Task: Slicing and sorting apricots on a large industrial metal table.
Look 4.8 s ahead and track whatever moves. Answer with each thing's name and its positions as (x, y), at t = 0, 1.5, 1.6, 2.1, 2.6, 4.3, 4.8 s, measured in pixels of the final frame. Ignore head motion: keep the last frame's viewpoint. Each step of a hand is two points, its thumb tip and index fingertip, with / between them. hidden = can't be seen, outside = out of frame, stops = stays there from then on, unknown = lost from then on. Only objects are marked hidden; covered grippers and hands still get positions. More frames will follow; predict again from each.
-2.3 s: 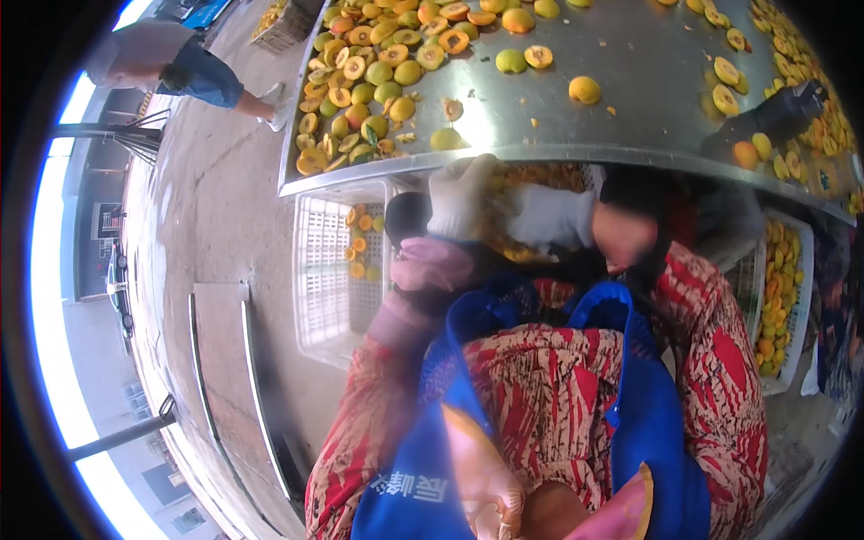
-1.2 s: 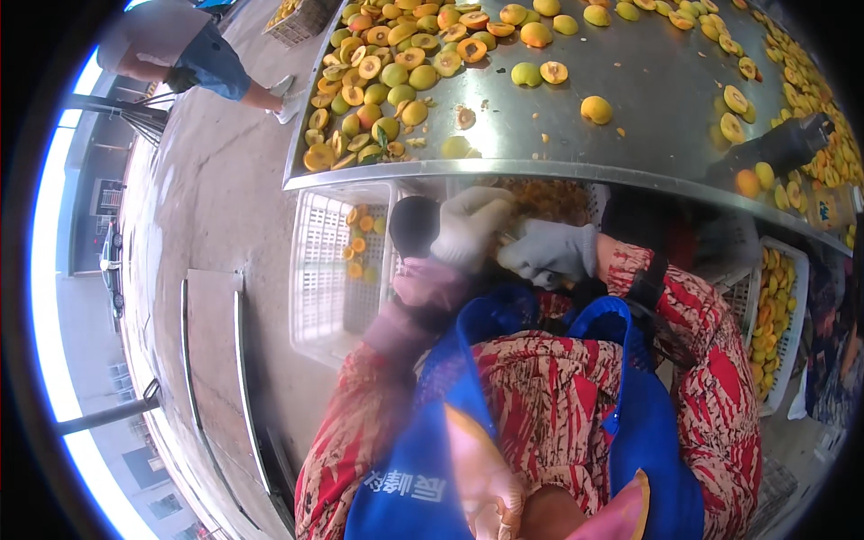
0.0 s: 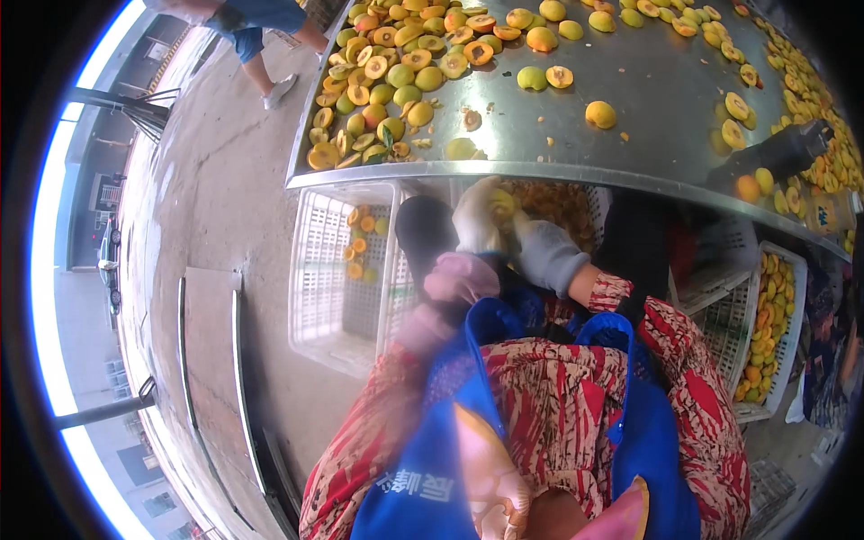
small metal pitting knife: hidden (538, 171) (517, 163) (510, 202) (522, 202) hidden (540, 249)
yellow-green apricot half: (502, 204) (517, 167) (515, 172) (500, 197) (513, 182) (503, 204) hidden
left hand: (489, 185)/(495, 181) (524, 172)/(521, 159) (524, 173)/(522, 161) (481, 174)/(496, 170) (486, 164)/(511, 164) (475, 168)/(499, 170) (410, 134)/(397, 120)
right hand: (507, 245)/(510, 226) (537, 175)/(528, 171) (522, 184)/(519, 186) (514, 225)/(523, 221) (514, 218)/(509, 203) (514, 271)/(502, 267) (537, 260)/(540, 247)

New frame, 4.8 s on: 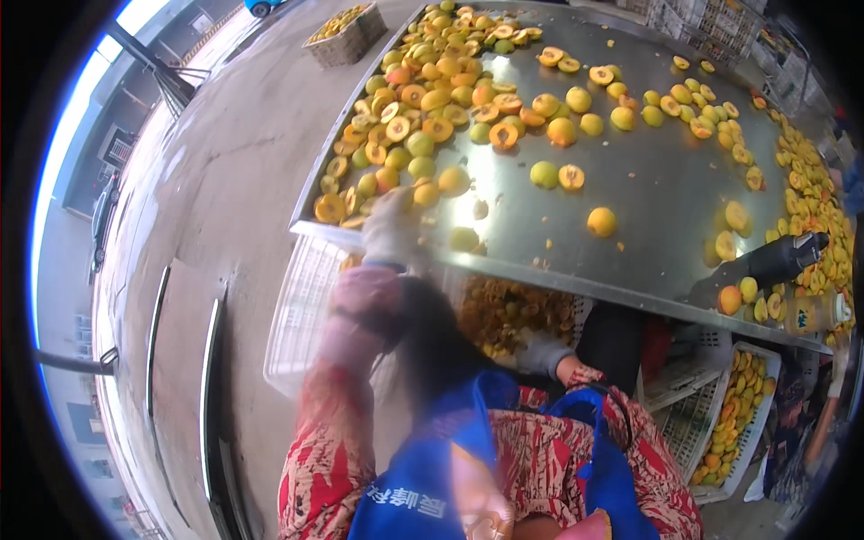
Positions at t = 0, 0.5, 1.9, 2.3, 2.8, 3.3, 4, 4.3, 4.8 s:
small metal pitting knife: (518, 337) (511, 297) (496, 292) (488, 297) hidden hidden (514, 316) (512, 307) (507, 278)
yellow apricot half: (454, 181) (454, 183) (490, 280) (487, 284) (486, 282) hidden hidden hidden hidden
left hand: (413, 210)/(403, 192) (446, 172)/(456, 169) (466, 261)/(479, 249) (470, 260)/(485, 254) (467, 255)/(484, 257) (497, 277)/(503, 279) (378, 242)/(357, 231) (462, 231)/(451, 220) (456, 216)/(479, 216)
right hand: (515, 348)/(519, 334) (513, 321)/(512, 318) (490, 310)/(500, 309) (488, 313)/(492, 306) (484, 317)/(479, 304) (489, 333)/(490, 346) (510, 331)/(512, 335) (509, 325)/(509, 326) (506, 306)/(501, 310)

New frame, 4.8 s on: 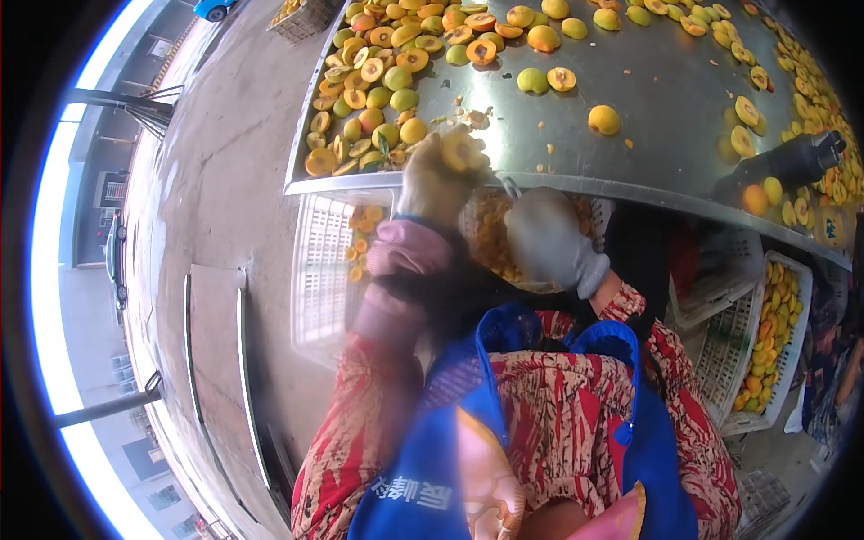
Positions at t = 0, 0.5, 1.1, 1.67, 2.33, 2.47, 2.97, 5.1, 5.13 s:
small metal pitting knife: (510, 188) (498, 203) (492, 211) (492, 218) (503, 233) (505, 236) hidden (492, 241) (495, 246)
pale green apricot half: (462, 151) (491, 193) (486, 203) (484, 207) (497, 203) (496, 215) (483, 212) (403, 212) (374, 215)
left hand: (445, 133)/(471, 130) (444, 167)/(485, 167) (451, 176)/(483, 177) (438, 183)/(485, 184) (468, 171)/(500, 187) (482, 180)/(506, 203) (453, 172)/(494, 195) (408, 182)/(422, 189) (371, 189)/(385, 191)
right hand: (513, 217)/(510, 224) (496, 225)/(509, 223) (491, 232)/(502, 221) (489, 242)/(492, 215) (500, 241)/(495, 243) (503, 254)/(498, 252) (492, 253)/(494, 249) (502, 239)/(491, 227) (507, 241)/(496, 230)

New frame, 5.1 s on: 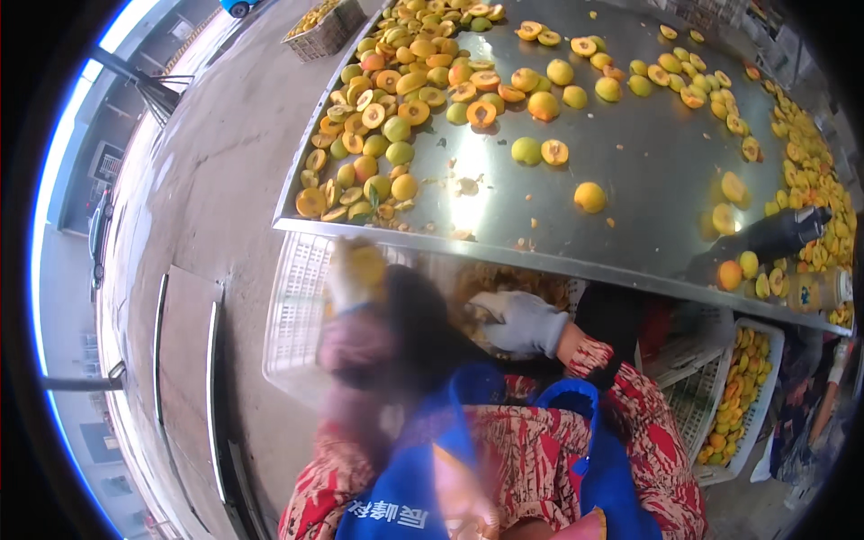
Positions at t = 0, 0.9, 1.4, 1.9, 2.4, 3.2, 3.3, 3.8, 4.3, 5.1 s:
small metal pitting knife: (475, 312) (534, 174) (569, 203) (540, 233) (508, 266) (490, 267) (488, 269) hidden hidden hidden
orange apricot half with dark pit: (481, 113) (481, 113) (484, 151) (487, 200) (489, 260) (480, 266) (478, 266) (476, 279) (478, 300) (439, 271)
round golden apricot half: (589, 197) (528, 190) (521, 231) stops
small apricot half with pit: (553, 151) (542, 167) (543, 186) stops
left hand: (366, 239)/(378, 242) (421, 121)/(409, 119) (498, 126)/(486, 107) (529, 173)/(525, 163) (471, 238)/(486, 224) (460, 248)/(470, 235) (459, 246)/(470, 237) (448, 233)/(478, 250) (465, 250)/(486, 269) (499, 264)/(506, 282)
right hand: (487, 309)/(478, 297) (541, 190)/(536, 162) (562, 230)/(559, 202) (554, 253)/(548, 233) (506, 282)/(510, 272) (484, 288)/(498, 280) (484, 291)/(497, 279) (482, 306)/(488, 292) (486, 328)/(477, 319) (496, 346)/(497, 351)

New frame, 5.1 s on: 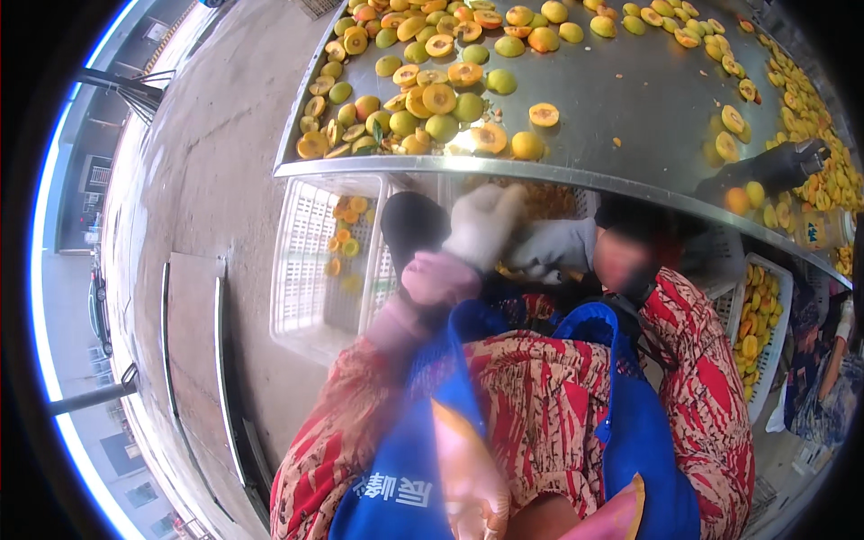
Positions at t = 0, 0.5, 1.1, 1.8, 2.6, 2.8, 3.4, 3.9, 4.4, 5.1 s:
small metal pitting knife: hidden (511, 237) (521, 217) (501, 184) (491, 187) (486, 192) hidden hidden (515, 225) hidden
orange apricot half with dark pit: (445, 187) (420, 177) hidden hidden hidden hidden hidden hidden hidden hidden
yellow cut apricot half: (489, 138) (489, 138) (489, 134) (484, 179) (488, 176) (482, 178) (491, 179) (512, 198) (429, 182) hidden
left hand: (506, 177)/(514, 197) (407, 146)/(420, 148) (496, 139)/(490, 127) (461, 156)/(478, 150) (484, 168)/(483, 151) (469, 167)/(472, 156) (477, 162)/(488, 164) (498, 178)/(514, 179) (432, 171)/(427, 160) (453, 120)/(440, 102)
right hand: (511, 261)/(513, 266) (523, 257)/(533, 251) (526, 234)/(531, 227) (504, 206)/(511, 205) (497, 209)/(505, 202) (492, 213)/(501, 205) (478, 230)/(474, 210) (503, 244)/(504, 246) (521, 246)/(497, 240) (501, 273)/(504, 273)

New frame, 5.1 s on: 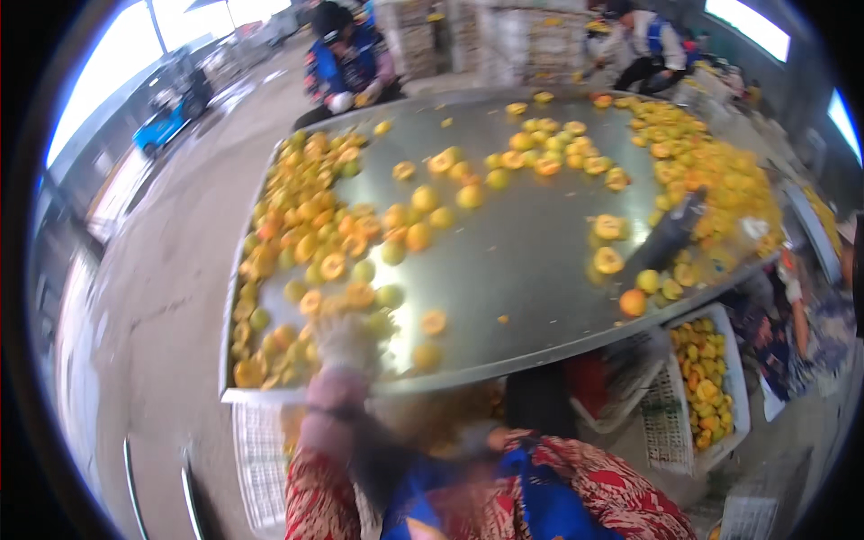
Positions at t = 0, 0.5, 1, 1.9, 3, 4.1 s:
small metal pitting knife: hidden hidden hidden (415, 393) hidden (448, 418)
yellow cut apricot half: hidden hidden (401, 385) (402, 396) (397, 411) hidden
left hand: (363, 334)/(349, 319) (371, 347)/(361, 340) (396, 366)/(403, 358) (376, 378)/(392, 369) (377, 384)/(398, 388) (316, 387)/(322, 391)
right hand: (446, 450)/(450, 447) (413, 402)/(413, 397) (443, 403)/(440, 399) (416, 413)/(418, 401) (420, 440)/(415, 440) (447, 428)/(444, 426)

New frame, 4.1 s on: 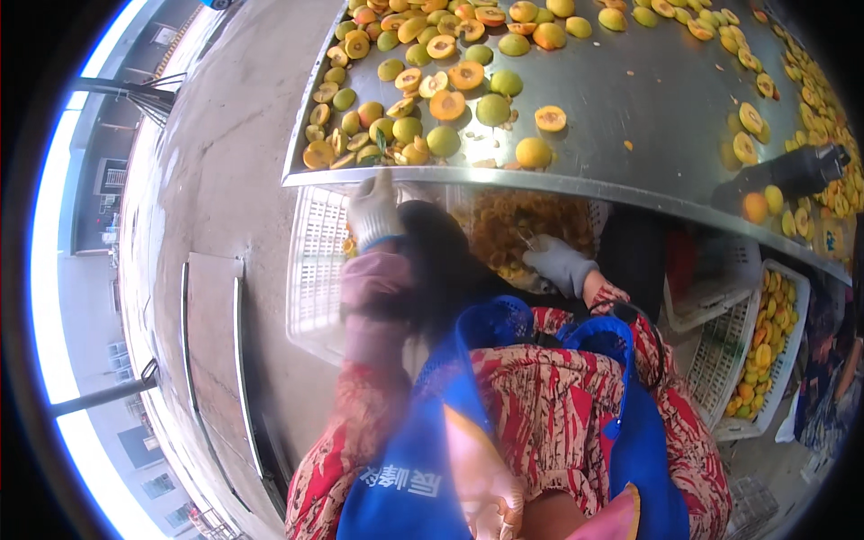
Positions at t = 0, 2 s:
small metal pitting knife: (527, 240) (494, 196)
orange cut apricot half: (447, 105) (483, 192)
left hand: (387, 173)/(392, 179) (456, 160)/(478, 156)
right hand: (523, 252)/(519, 249) (497, 219)/(503, 213)

